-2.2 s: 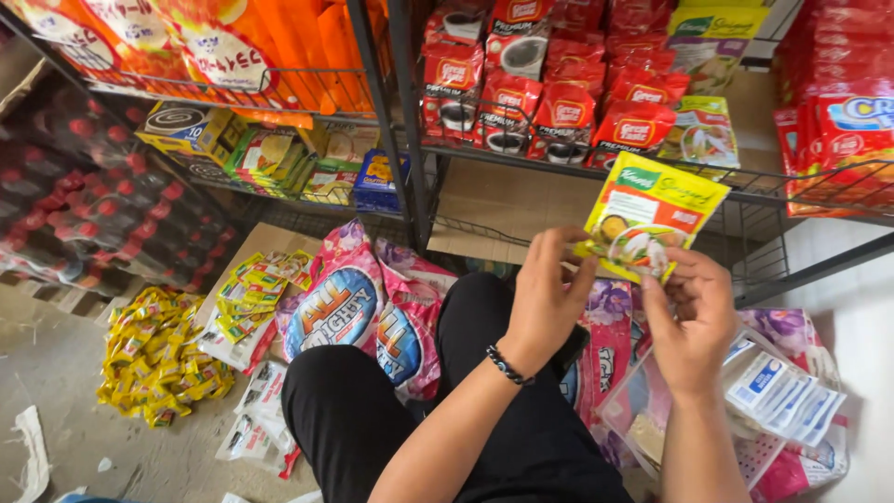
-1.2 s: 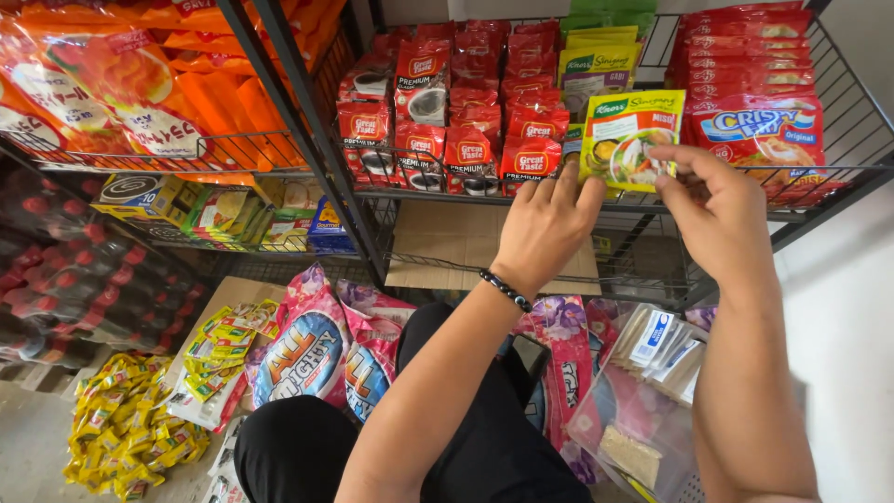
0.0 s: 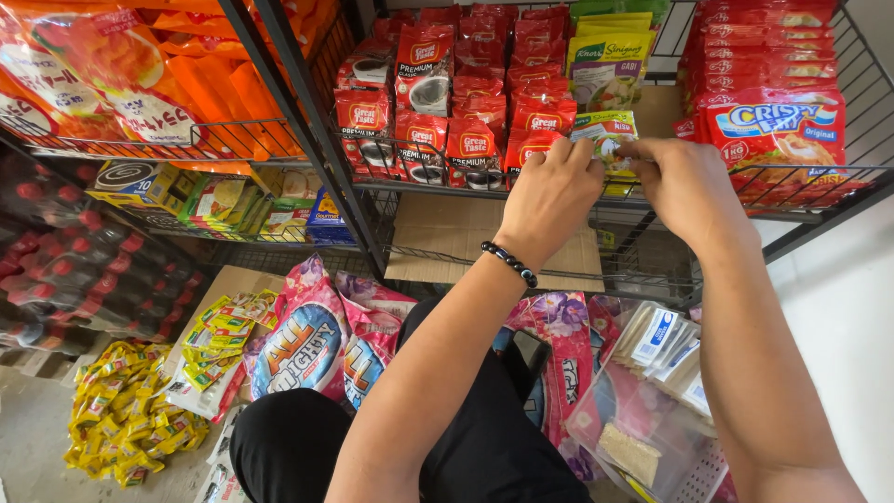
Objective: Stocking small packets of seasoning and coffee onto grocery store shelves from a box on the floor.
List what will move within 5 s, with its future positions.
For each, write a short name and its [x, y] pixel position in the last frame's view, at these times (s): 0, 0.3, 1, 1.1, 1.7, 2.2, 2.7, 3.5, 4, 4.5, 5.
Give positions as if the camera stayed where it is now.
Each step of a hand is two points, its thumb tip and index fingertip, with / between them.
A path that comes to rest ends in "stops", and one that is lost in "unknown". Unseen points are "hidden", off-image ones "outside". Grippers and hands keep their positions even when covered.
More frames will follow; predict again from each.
yellow Knorr Sinigang seasoning packet: [260, 307] [260, 307] [260, 307] [260, 307] [260, 307] [260, 307] [260, 307] [249, 317] [226, 311] [254, 300] [345, 334]
left hand: [582, 183]/[581, 176] [586, 179]/[585, 177] [480, 302]/[486, 269] [435, 324]/[433, 301] [271, 437]/[257, 425] [204, 414]/[208, 413] [227, 361]/[230, 366] [255, 337]/[254, 339] [196, 310]/[190, 305] [229, 321]/[230, 327] [298, 342]/[308, 348]
right hand: [637, 164]/[625, 146] [648, 167]/[625, 150] [581, 269]/[587, 256] [525, 302]/[531, 288] [316, 401]/[306, 385] [240, 359]/[236, 350] [238, 324]/[230, 320] [260, 324]/[251, 322] [222, 302]/[211, 295] [253, 321]/[252, 314] [351, 354]/[350, 363]

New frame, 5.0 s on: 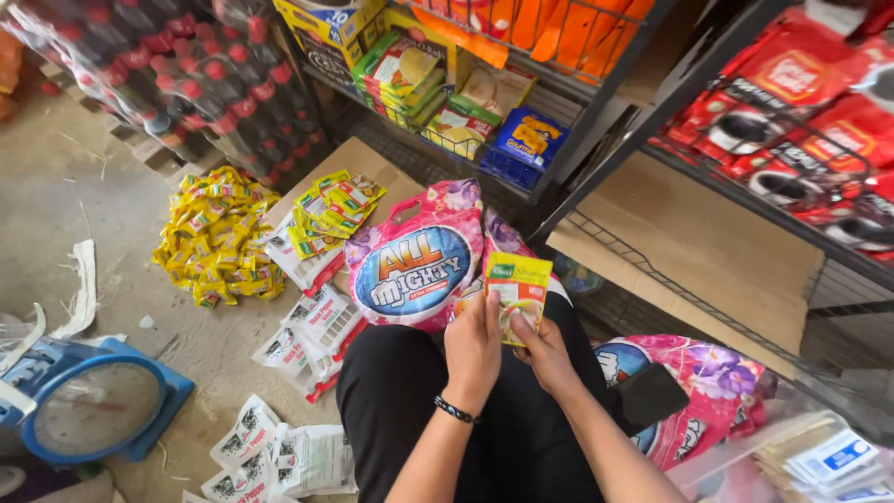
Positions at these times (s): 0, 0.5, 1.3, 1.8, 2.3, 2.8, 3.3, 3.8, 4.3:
yellow Knorr Sinigang seasoning packet: [517, 295] [585, 340] [742, 393] outside outside outside outside outside outside
left hand: [495, 295]/[495, 302] [584, 343]/[569, 343] [741, 379]/[743, 382] outside outside outside outside outside outside
right hand: [517, 320]/[508, 326] [586, 352]/[574, 336] [751, 411]/[731, 391] outside outside outside outside outside outside

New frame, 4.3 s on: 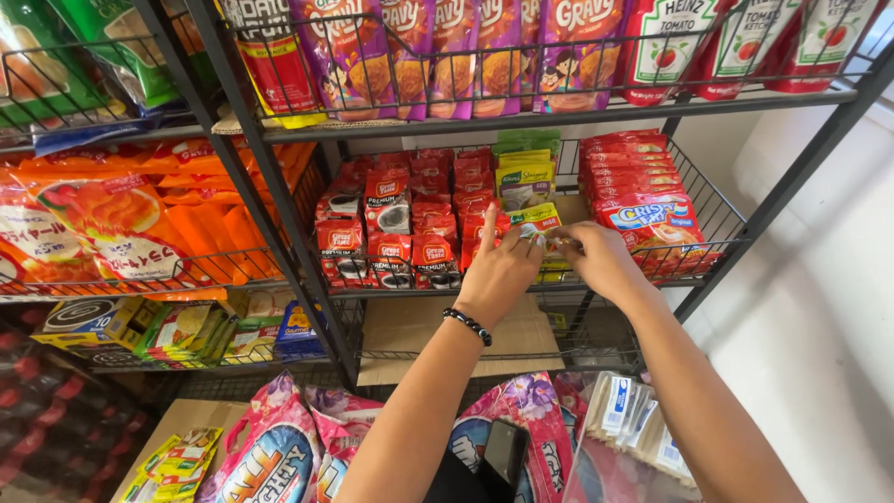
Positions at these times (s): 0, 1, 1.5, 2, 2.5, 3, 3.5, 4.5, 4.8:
yellow Knorr Sinigang seasoning packet: [535, 229] [531, 259] stops
yellow Knorr Sinigang seasoning packet: [189, 483] [189, 483] [189, 483] [189, 483] [189, 483] [194, 487] outside [244, 472] [301, 485]
left hand: [527, 255]/[531, 244] [499, 359]/[511, 329] outside outside outside outside outside [208, 484]/[210, 486] [251, 489]/[241, 489]
right hand: [561, 249]/[553, 233] [583, 265]/[580, 247] [425, 458]/[420, 443] outside [185, 481]/[182, 481] [205, 477]/[183, 475] [180, 483]/[176, 466] [217, 467]/[211, 467] [280, 473]/[275, 470]

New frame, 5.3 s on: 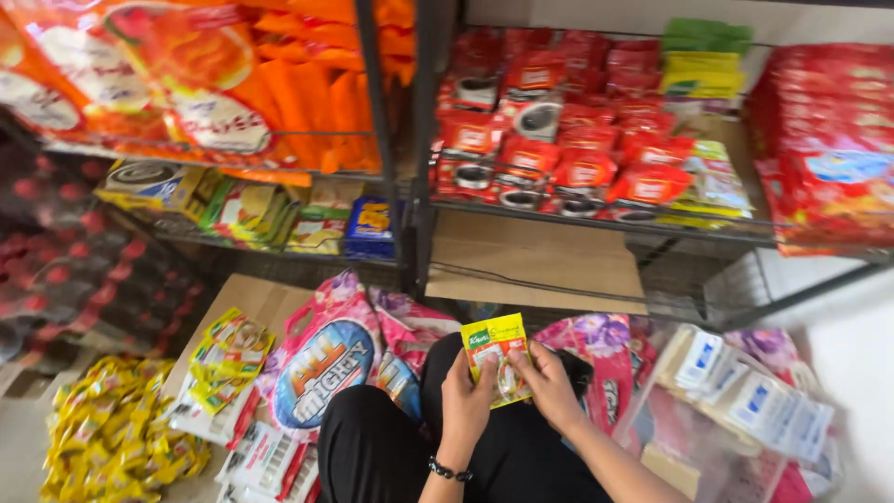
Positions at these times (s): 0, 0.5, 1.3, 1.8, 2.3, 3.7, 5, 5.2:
yellow Knorr Sinigang seasoning packet: [497, 358] [627, 364] [740, 339] [801, 290] [828, 192] [734, 159] hidden hidden
left hand: [492, 355]/[489, 351] [624, 357]/[606, 342] [734, 318]/[737, 335] [757, 320]/[761, 292] [734, 248]/[779, 219] [717, 195]/[716, 179] [550, 362]/[555, 322] [480, 396]/[469, 366]
right hand: [512, 355]/[504, 353] [631, 388]/[626, 371] [756, 359]/[745, 365] [791, 330]/[838, 303] [838, 230]/[847, 208] [752, 181]/[751, 158] [698, 281]/[693, 274] [589, 341]/[584, 327]

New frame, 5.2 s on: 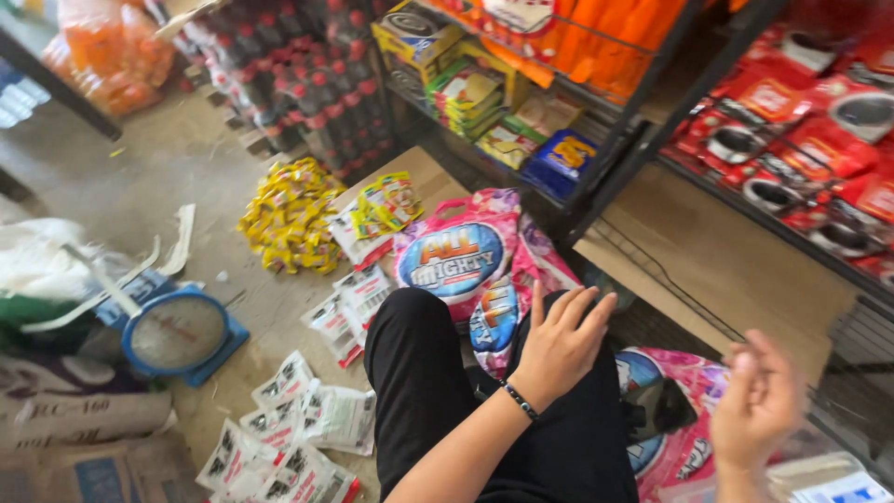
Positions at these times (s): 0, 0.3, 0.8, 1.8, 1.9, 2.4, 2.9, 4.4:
yellow Knorr Sinigang seasoning packet: [390, 210] [390, 210] [390, 210] [390, 210] [390, 210] [398, 200] [401, 192] [544, 312]
left hand: [603, 329]/[613, 295] [494, 315]/[486, 291] [404, 265]/[400, 265] [394, 213]/[392, 215] [394, 211]/[391, 214] [397, 208]/[397, 212] [383, 192]/[381, 191] [539, 296]/[541, 296]
right hand: [751, 356]/[756, 340] [594, 323]/[593, 307] [426, 240]/[423, 233] [420, 184]/[417, 178] [420, 184]/[417, 177] [414, 201]/[407, 190] [413, 188]/[414, 170] [560, 296]/[549, 297]

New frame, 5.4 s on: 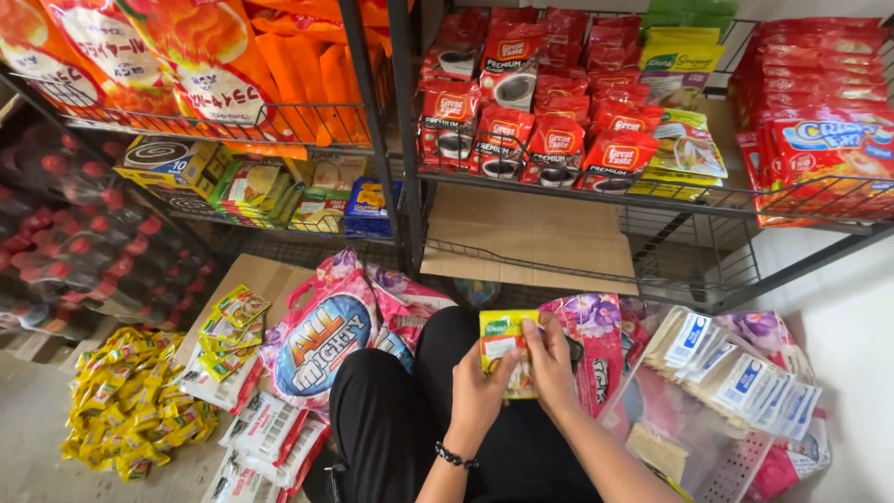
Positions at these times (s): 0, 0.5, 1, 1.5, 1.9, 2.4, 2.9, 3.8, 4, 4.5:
yellow Knorr Sinigang seasoning packet: [510, 352] [546, 324] [635, 294] [713, 246] [757, 182] [766, 117] [750, 82] [696, 102] stops
left hand: [516, 347]/[510, 342] [533, 312]/[548, 319] [630, 279]/[612, 298] [675, 247]/[665, 244] [711, 204]/[703, 170] [694, 182]/[743, 126] [691, 140]/[723, 106] [673, 144]/[681, 125] [670, 143]/[675, 126] [672, 147]/[677, 112]
right hand: [530, 323]/[522, 322] [555, 339]/[556, 322] [656, 298]/[635, 293] [736, 254]/[720, 251] [771, 217]/[782, 194] [780, 161]/[800, 132] [773, 122]/[775, 92] [724, 124]/[718, 109] [717, 124]/[713, 110] [709, 126]/[705, 118]

